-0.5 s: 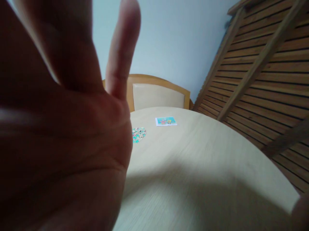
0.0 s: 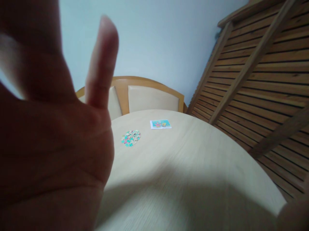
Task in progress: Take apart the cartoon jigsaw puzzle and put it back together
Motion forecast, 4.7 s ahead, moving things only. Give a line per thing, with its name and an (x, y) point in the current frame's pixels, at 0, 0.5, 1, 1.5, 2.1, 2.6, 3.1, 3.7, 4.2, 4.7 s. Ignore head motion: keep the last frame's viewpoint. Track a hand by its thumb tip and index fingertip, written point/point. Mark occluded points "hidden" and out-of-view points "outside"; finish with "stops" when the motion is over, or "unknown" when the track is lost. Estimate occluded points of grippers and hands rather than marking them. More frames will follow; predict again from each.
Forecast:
pile of cartoon jigsaw pieces: (131, 138) (131, 138) (131, 138) (131, 138) (136, 135) (144, 137) (166, 152) (163, 154) stops

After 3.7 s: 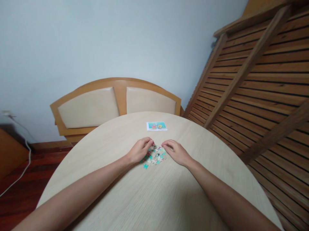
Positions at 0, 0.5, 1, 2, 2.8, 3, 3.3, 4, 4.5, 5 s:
left hand: (155, 142)/(154, 147) (156, 167)/(157, 161) (156, 164)/(157, 163) (155, 164)/(156, 165) (155, 161)/(156, 163) (154, 163)/(156, 164) (154, 160)/(155, 162) (154, 155)/(153, 159) (145, 146)/(145, 148) (138, 146)/(137, 151)
right hand: (163, 146)/(161, 148) (162, 162)/(157, 159) (163, 155)/(161, 156) (165, 159)/(163, 157) (170, 159)/(167, 160) (165, 160)/(162, 161) (157, 164)/(157, 161) (157, 157)/(156, 158) (170, 151)/(168, 150) (167, 153)/(163, 150)

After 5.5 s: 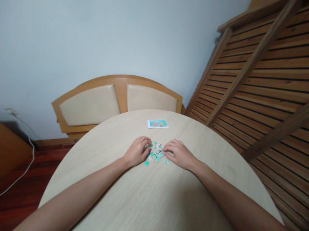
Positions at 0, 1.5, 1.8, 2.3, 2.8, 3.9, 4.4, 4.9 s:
left hand: (149, 148)/(152, 145) (152, 153)/(156, 151) (152, 153)/(156, 150) (153, 153)/(158, 149) (152, 152)/(156, 149) (150, 152)/(156, 150) (150, 149)/(155, 146) (143, 142)/(147, 139)
right hand: (164, 153)/(161, 152) (171, 147)/(166, 148) (168, 146)/(164, 144) (162, 153)/(155, 146) (166, 147)/(161, 141) (163, 155)/(157, 150) (163, 155)/(158, 145) (162, 157)/(157, 148)

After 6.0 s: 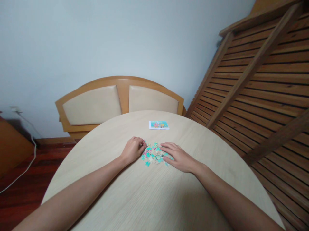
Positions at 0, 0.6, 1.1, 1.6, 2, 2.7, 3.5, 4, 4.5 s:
left hand: (145, 146)/(145, 147) (151, 152)/(153, 149) (152, 153)/(153, 151) (152, 152)/(152, 150) (150, 148)/(151, 149) (140, 143)/(141, 144) (155, 156)/(156, 154) (153, 151)/(154, 153) (152, 150)/(154, 151)
right hand: (163, 158)/(157, 149) (164, 155)/(162, 144) (164, 157)/(162, 146) (166, 162)/(162, 148) (162, 155)/(160, 152) (163, 155)/(161, 152) (167, 159)/(168, 160) (162, 156)/(159, 154) (162, 156)/(161, 157)

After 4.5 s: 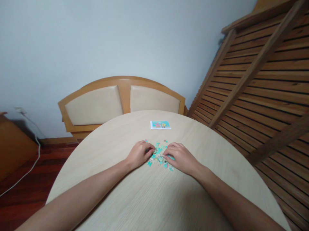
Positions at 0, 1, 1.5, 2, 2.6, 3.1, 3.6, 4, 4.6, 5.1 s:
left hand: (153, 150)/(155, 151) (143, 143)/(146, 145) (144, 149)/(144, 150) (154, 157)/(155, 156) (152, 158)/(152, 157) (153, 154)/(152, 156) (155, 159)/(155, 158) (156, 164)/(156, 163) (155, 162)/(156, 164) (147, 155)/(150, 146)
right hand: (164, 157)/(163, 157) (180, 147)/(176, 147) (162, 158)/(159, 155) (163, 158)/(160, 158) (161, 160)/(159, 156) (165, 156)/(163, 157) (167, 149)/(166, 151) (164, 156)/(163, 155) (163, 163)/(163, 164) (167, 166)/(162, 156)

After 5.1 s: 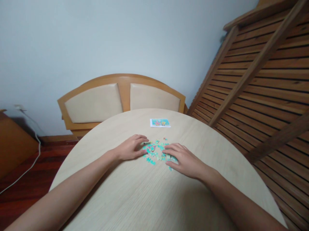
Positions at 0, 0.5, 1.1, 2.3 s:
pile of cartoon jigsaw pieces: (156, 153) (156, 157) (159, 154) (158, 146)
left hand: (146, 152)/(150, 143) (153, 163)/(157, 146) (157, 160)/(156, 144) (155, 155)/(150, 137)
right hand: (166, 162)/(162, 153) (158, 183)/(156, 156) (164, 160)/(166, 144) (158, 155)/(167, 136)

